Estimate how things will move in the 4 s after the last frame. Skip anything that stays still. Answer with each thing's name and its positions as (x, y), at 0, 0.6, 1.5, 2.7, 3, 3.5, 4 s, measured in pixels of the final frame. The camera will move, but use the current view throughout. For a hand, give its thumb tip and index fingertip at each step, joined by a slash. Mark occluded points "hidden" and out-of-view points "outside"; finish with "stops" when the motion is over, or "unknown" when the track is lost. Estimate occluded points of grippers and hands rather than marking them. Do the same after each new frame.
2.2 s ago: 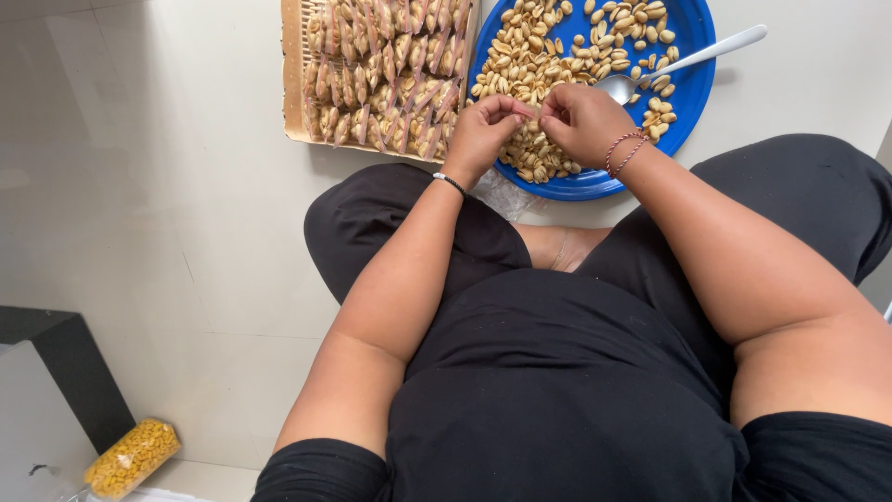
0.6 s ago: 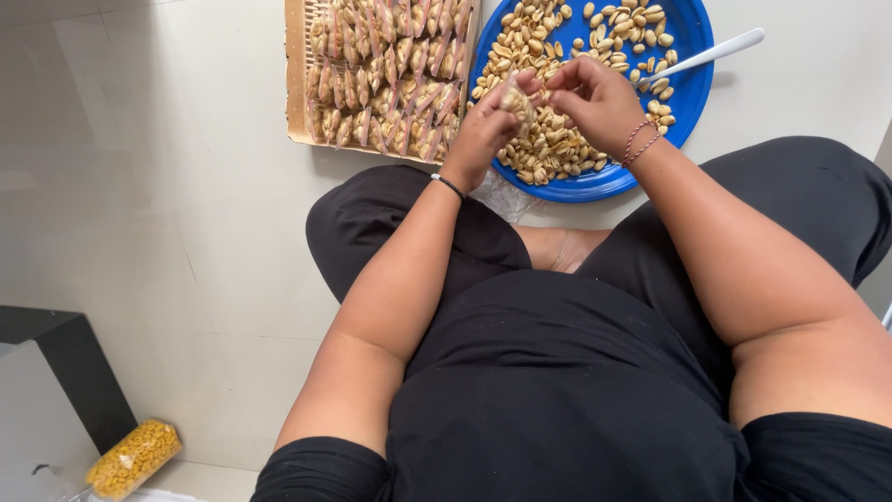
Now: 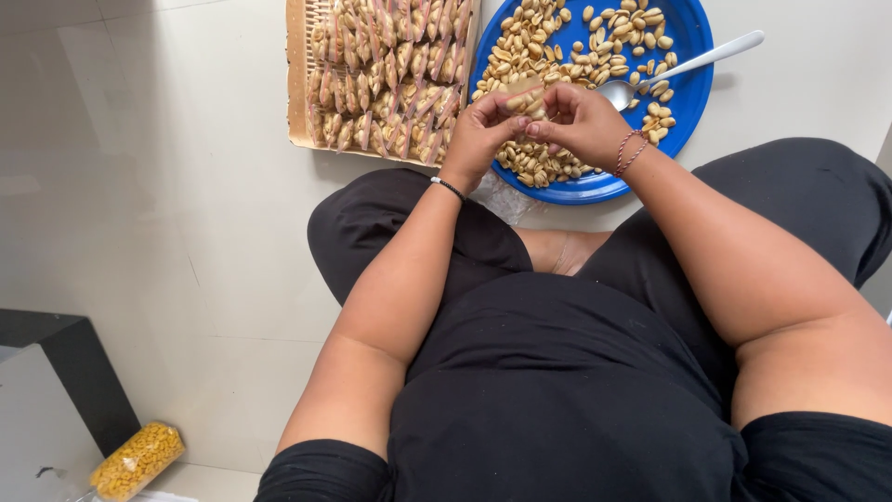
left hand: (522, 122)/(523, 104) (522, 113)/(524, 101) (523, 126)/(525, 101) outside (340, 25)/(334, 11) (390, 96)/(391, 85) (520, 175)/(514, 132)
right hand: (530, 131)/(539, 117) (551, 113)/(557, 103) (538, 128)/(542, 113) (611, 141)/(604, 126) (580, 138)/(571, 121) (510, 184)/(511, 178) (542, 121)/(549, 121)

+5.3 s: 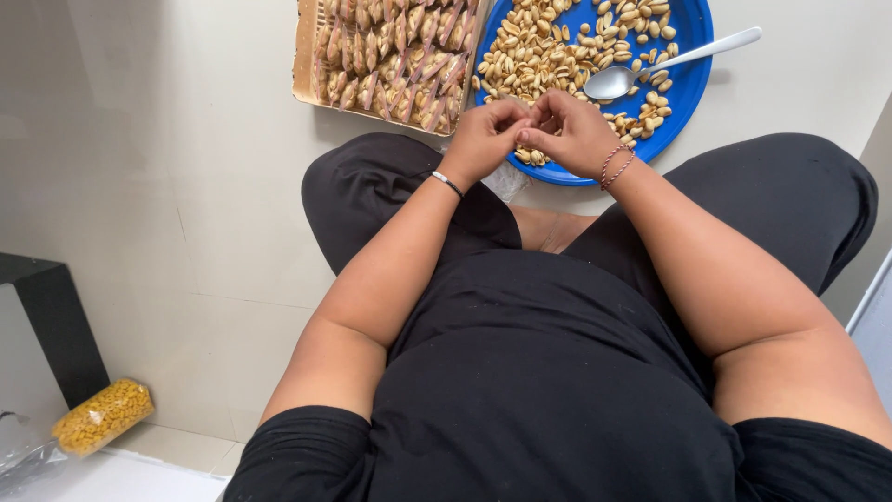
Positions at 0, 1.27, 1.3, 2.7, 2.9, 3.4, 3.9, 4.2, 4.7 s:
small clear plastic bag: (531, 123) (546, 104) (545, 105) (513, 56) (521, 57) (517, 61) (513, 58) (516, 67) (537, 85)
metal spoon: (670, 61) (670, 61) (670, 61) (732, 31) (737, 58) (654, 48) (612, 63) (630, 61) (665, 28)
left hand: (523, 128)/(524, 132) (551, 113)/(562, 81) (550, 116)/(561, 80) (526, 86)/(520, 35) (530, 88)/(527, 37) (528, 88)/(523, 37) (527, 85)/(518, 35) (527, 90)/(522, 46) (540, 108)/(546, 63)
right hand: (525, 134)/(536, 126) (574, 98)/(558, 91) (572, 97)/(557, 92) outside/(752, 10) (768, 9)/(753, 40) (689, 8)/(662, 34) (630, 52)/(621, 53) (646, 35)/(641, 43) outside/(684, 16)

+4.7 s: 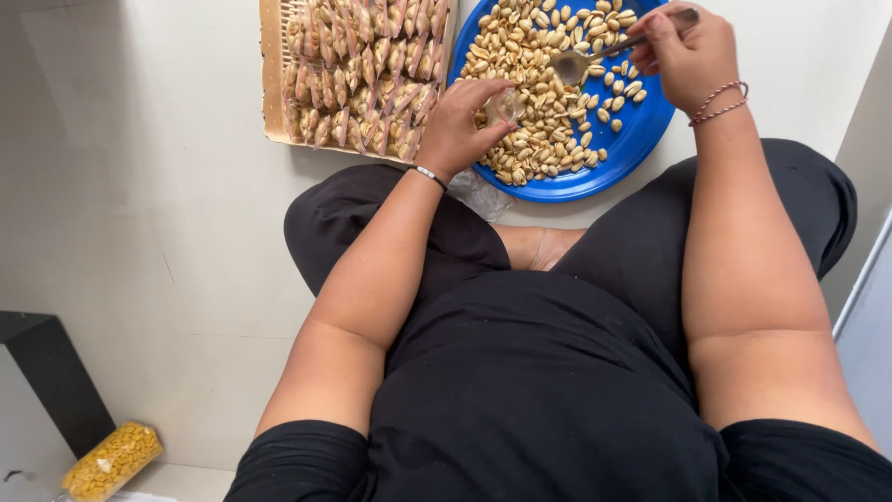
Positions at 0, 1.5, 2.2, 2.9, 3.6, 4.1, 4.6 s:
small clear plastic bag: (503, 106) (517, 108) (518, 107) (528, 112) (527, 112) (527, 110) (522, 115)
metal spoon: (617, 46) (591, 74) (590, 79) (598, 91) (567, 111) stops
left hand: (509, 127)/(510, 85) (514, 130)/(509, 93) (522, 129)/(514, 85) (536, 133)/(522, 89) (539, 134)/(526, 87) stops
right hand: (652, 14)/(637, 31) (627, 31)/(610, 51) (617, 38)/(610, 57) (617, 54)/(616, 67) (576, 93)/(583, 98) (579, 90)/(585, 104) (576, 102)/(583, 108)

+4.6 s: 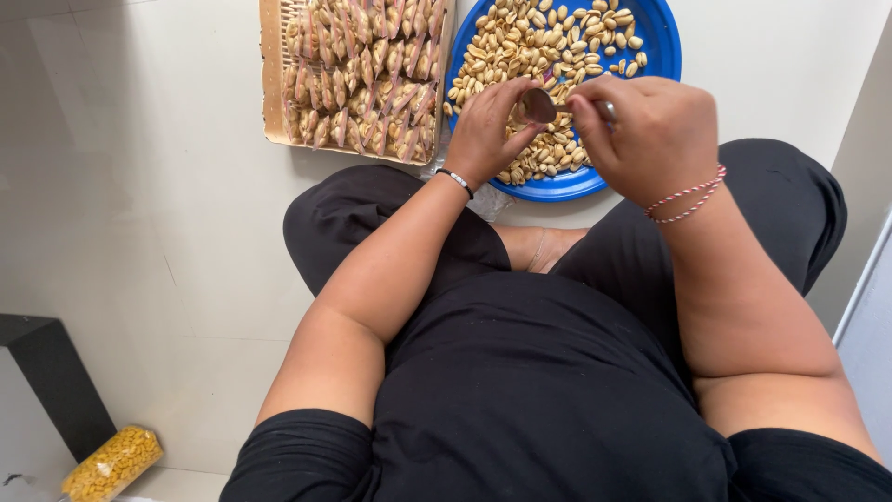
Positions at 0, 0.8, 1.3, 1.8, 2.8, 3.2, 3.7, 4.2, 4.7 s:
small clear plastic bag: (524, 112) (523, 110) (507, 92) (507, 93) (521, 103) stops
metal spoon: (569, 107) (576, 104) (686, 28) (620, 57) (579, 90) (564, 95) (548, 113) (628, 53) (635, 50)
left hand: (541, 126)/(534, 82) (537, 122)/(525, 80) (517, 108)/(511, 71) (514, 108)/(507, 68) (521, 123)/(516, 83) (519, 121)/(513, 81) (522, 130)/(516, 88) (521, 118)/(513, 75) (516, 119)/(520, 69)
right hand: (580, 95)/(586, 100) (584, 96)/(589, 101) outside/(710, 8) (656, 19)/(635, 39) (585, 76)/(594, 79) (569, 90)/(579, 92) (553, 109)/(557, 111) (666, 15)/(650, 33) (687, 3)/(663, 25)

